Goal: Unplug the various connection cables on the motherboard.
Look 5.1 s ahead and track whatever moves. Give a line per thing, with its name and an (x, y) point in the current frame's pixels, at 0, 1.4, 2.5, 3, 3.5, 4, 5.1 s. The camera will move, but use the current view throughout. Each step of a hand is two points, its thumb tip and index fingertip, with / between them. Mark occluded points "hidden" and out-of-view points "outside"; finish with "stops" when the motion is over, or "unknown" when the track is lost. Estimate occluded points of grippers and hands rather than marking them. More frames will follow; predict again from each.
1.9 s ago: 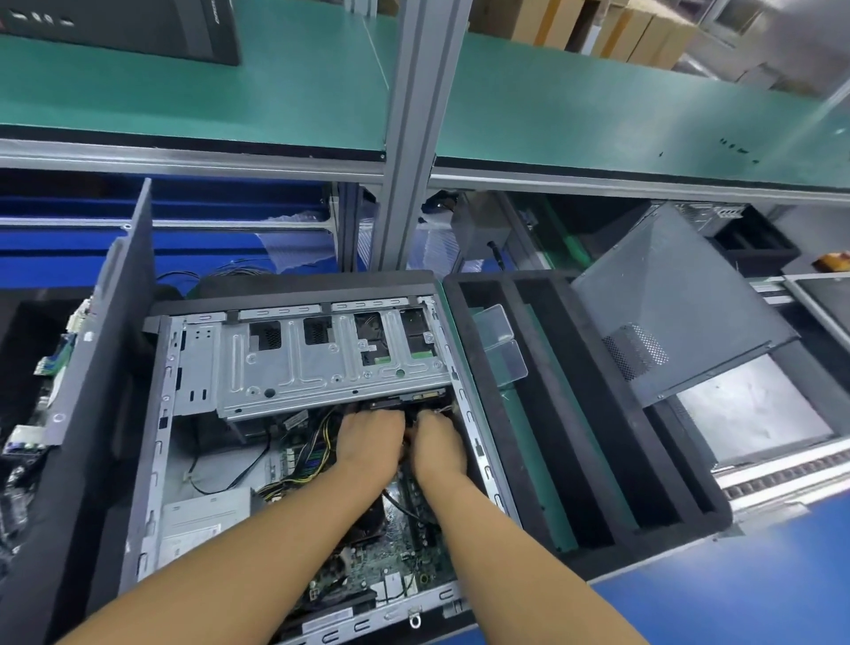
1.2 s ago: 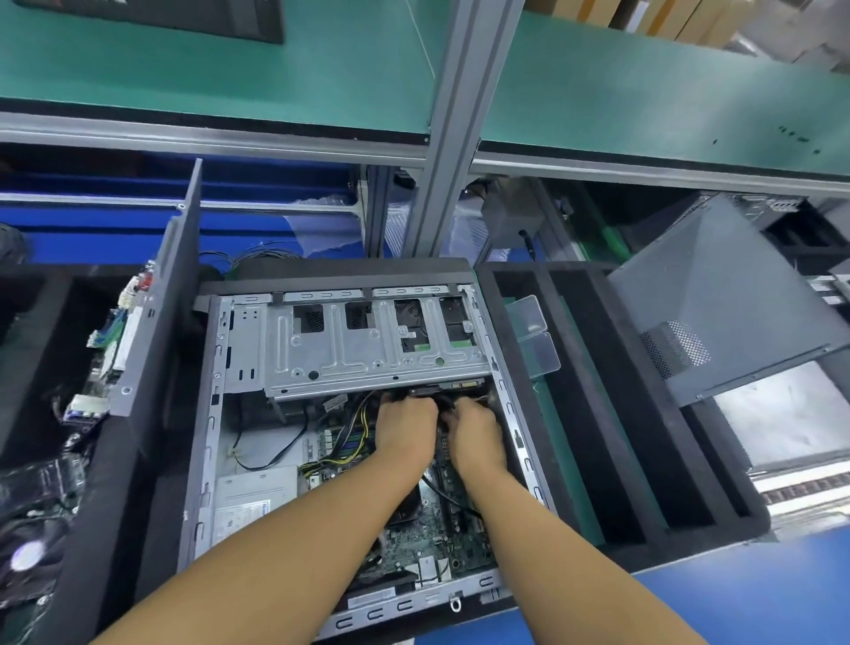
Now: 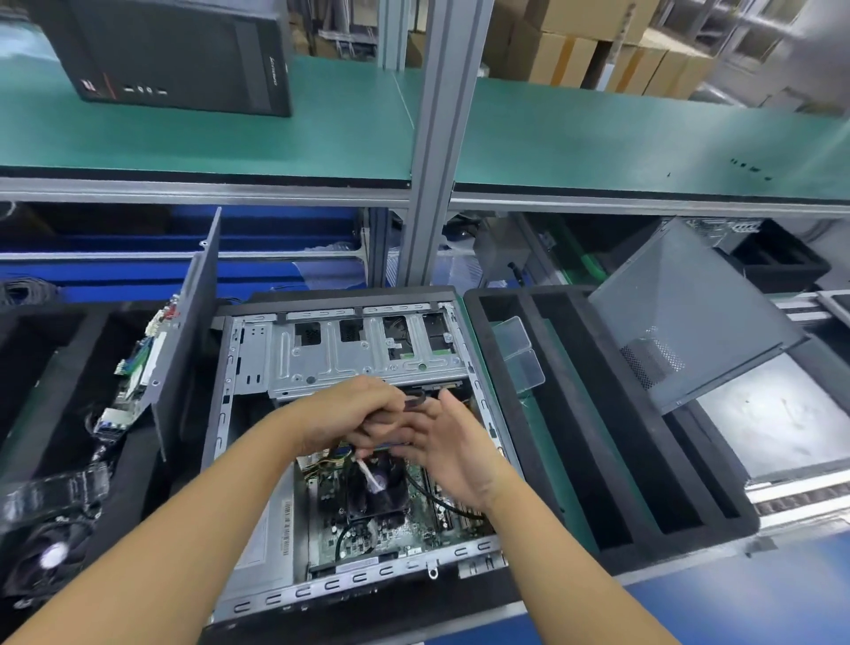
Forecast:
thin black cable with white connector: (368, 463) (607, 372) hidden hidden hidden hidden hidden
left hand: (400, 404)/(372, 410) (540, 359)/(544, 380) (381, 430)/(410, 439) (374, 431)/(382, 434) (344, 426)/(346, 438) (374, 436)/(366, 416) (402, 453)/(401, 457)
right hand: (430, 389)/(387, 412) (622, 397)/(619, 399) (452, 397)/(435, 398) (422, 449)/(418, 454) (417, 432)/(435, 401) (408, 441)/(415, 431) (427, 408)/(445, 454)

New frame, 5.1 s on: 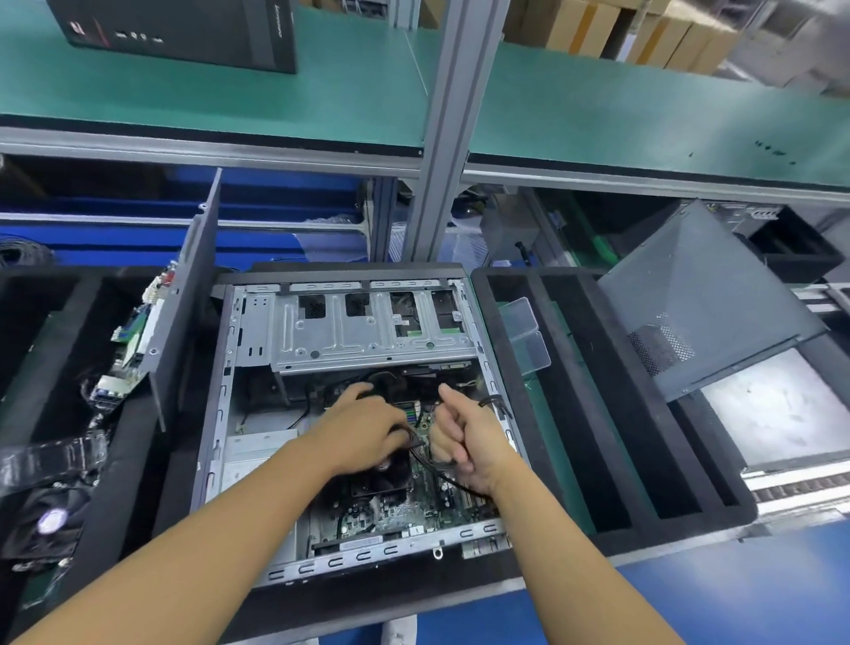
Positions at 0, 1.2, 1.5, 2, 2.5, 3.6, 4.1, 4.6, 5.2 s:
black multi-connector drive cable: (388, 384) (377, 379) (387, 389) hidden hidden (392, 381) (448, 321) (446, 334) (588, 325)
left hand: (407, 431)/(405, 435) (383, 403)/(405, 421) (366, 388)/(373, 398) (377, 392)/(378, 390) (388, 380)/(387, 370) (412, 391)/(413, 383) (408, 326)/(397, 350) (481, 258)/(486, 266) (619, 237)/(628, 262)
right hand: (435, 388)/(453, 435) (390, 401)/(390, 413) (400, 389)/(391, 403) (397, 385)/(394, 405) (405, 387)/(400, 406) (411, 366)/(439, 395) (542, 275)/(532, 297) (485, 362)/(522, 316) (617, 337)/(604, 347)

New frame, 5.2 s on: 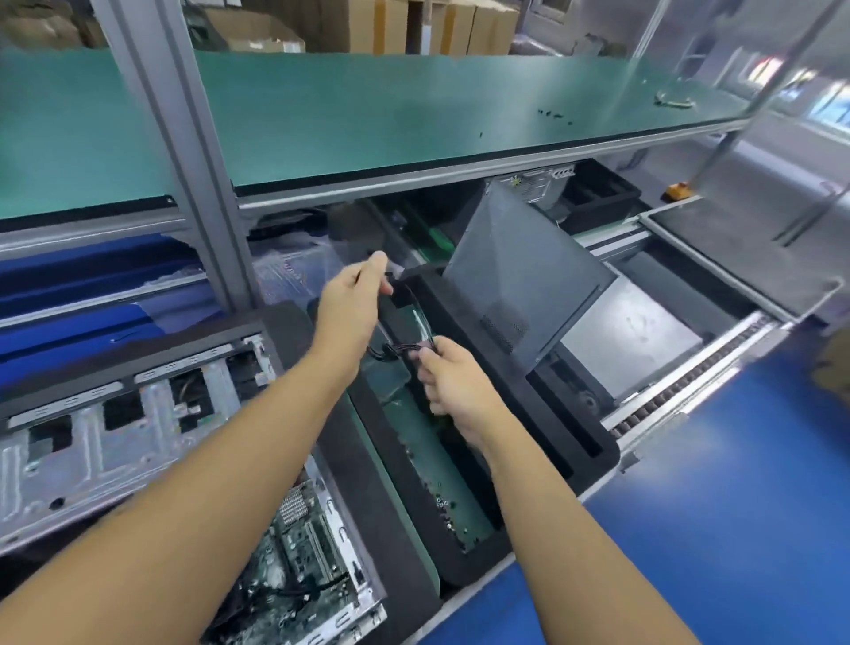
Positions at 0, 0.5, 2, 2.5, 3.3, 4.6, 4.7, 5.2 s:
black multi-connector drive cable: (392, 348) (450, 352) stops
yellow and black power cable bundle: outside outside outside (90, 598) hidden hidden hidden hidden
left hand: (376, 254)/(399, 276) (433, 364)/(441, 378) (98, 589)/(127, 581) (170, 516)/(142, 513) (154, 509)/(150, 514) (148, 540)/(162, 530) (146, 542)/(163, 528) (175, 532)/(170, 514)
right hand: (423, 352)/(414, 366) (480, 382)/(479, 378) (205, 572)/(212, 543) (225, 548)/(215, 533) (234, 477)/(258, 490) (261, 476)/(254, 474) (261, 476)/(246, 470) (265, 482)/(258, 491)

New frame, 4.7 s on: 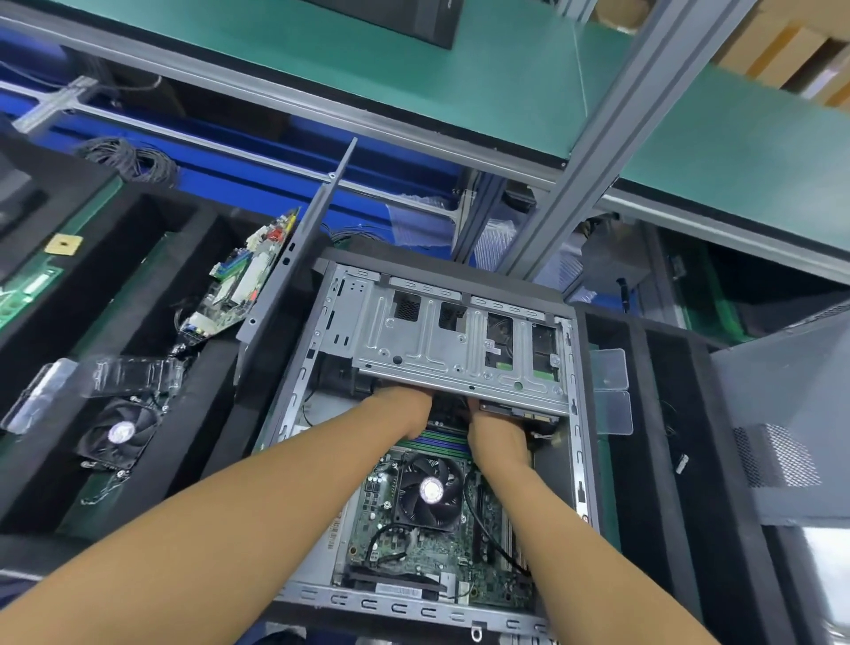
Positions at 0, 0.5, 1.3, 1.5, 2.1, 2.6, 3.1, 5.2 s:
left hand: (402, 419)/(408, 415) (428, 430)/(426, 412) (455, 437)/(445, 421) (451, 432)/(452, 441) (461, 426)/(460, 430) (419, 377)/(454, 396) (442, 403)/(440, 406) unknown
right hand: (487, 431)/(472, 414) (492, 439)/(480, 440) (491, 446)/(477, 435) (485, 441)/(477, 432) (477, 436)/(476, 432) (481, 435)/(475, 432) (472, 435)/(477, 441) (489, 449)/(474, 442)

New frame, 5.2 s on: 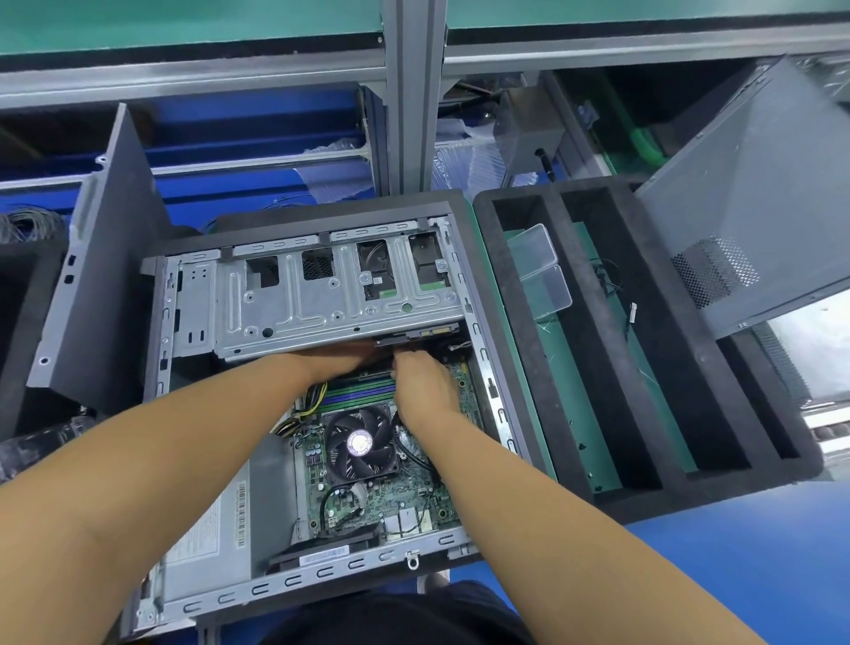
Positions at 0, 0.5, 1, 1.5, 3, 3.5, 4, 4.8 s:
yellow and black power cable bundle: (307, 406) (307, 406) (307, 406) (307, 406) hidden hidden (296, 414) (298, 388)
right hand: (417, 377)/(401, 376) (418, 377)/(397, 378) (400, 369)/(401, 383) (393, 357)/(390, 354) unknown

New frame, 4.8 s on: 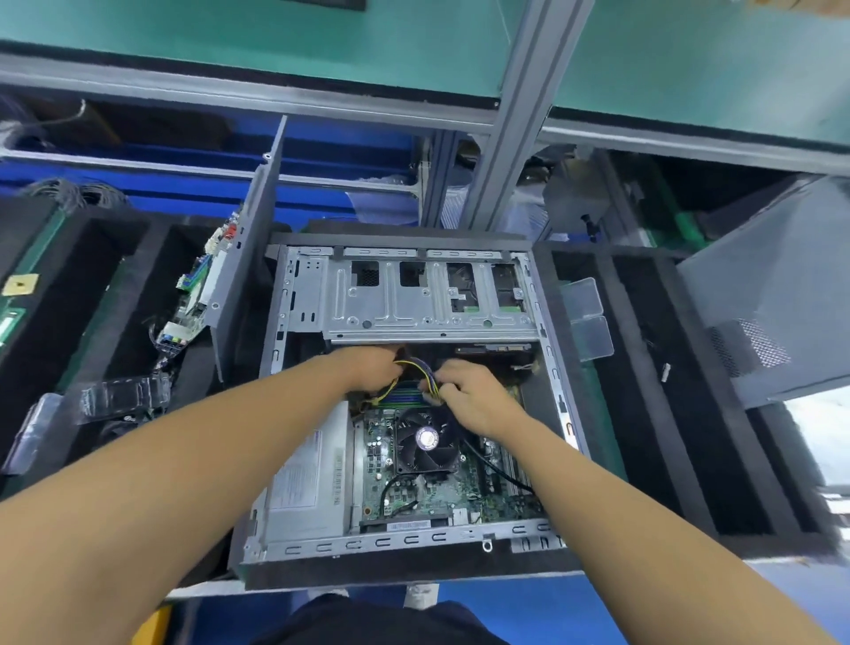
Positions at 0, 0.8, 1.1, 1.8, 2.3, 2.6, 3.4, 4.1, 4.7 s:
yellow and black power cable bundle: (413, 368) (406, 379) (406, 375) (407, 374) (394, 382) (382, 373) (365, 364) (359, 358) (359, 358)
left hand: (400, 365)/(393, 371) (377, 381)/(393, 393) (381, 380)/(401, 391) (383, 384)/(407, 387) (396, 415)/(381, 396) (374, 390)/(376, 396) (310, 388)/(307, 377) (398, 381)/(397, 378) (346, 403)/(348, 393)
right hand: (441, 390)/(424, 396) (426, 371)/(438, 378) (447, 361)/(423, 353) (418, 375)/(430, 364) (415, 382)/(402, 387) (405, 357)/(384, 370) (363, 411)/(328, 403) (377, 417)/(368, 412) (486, 400)/(469, 401)

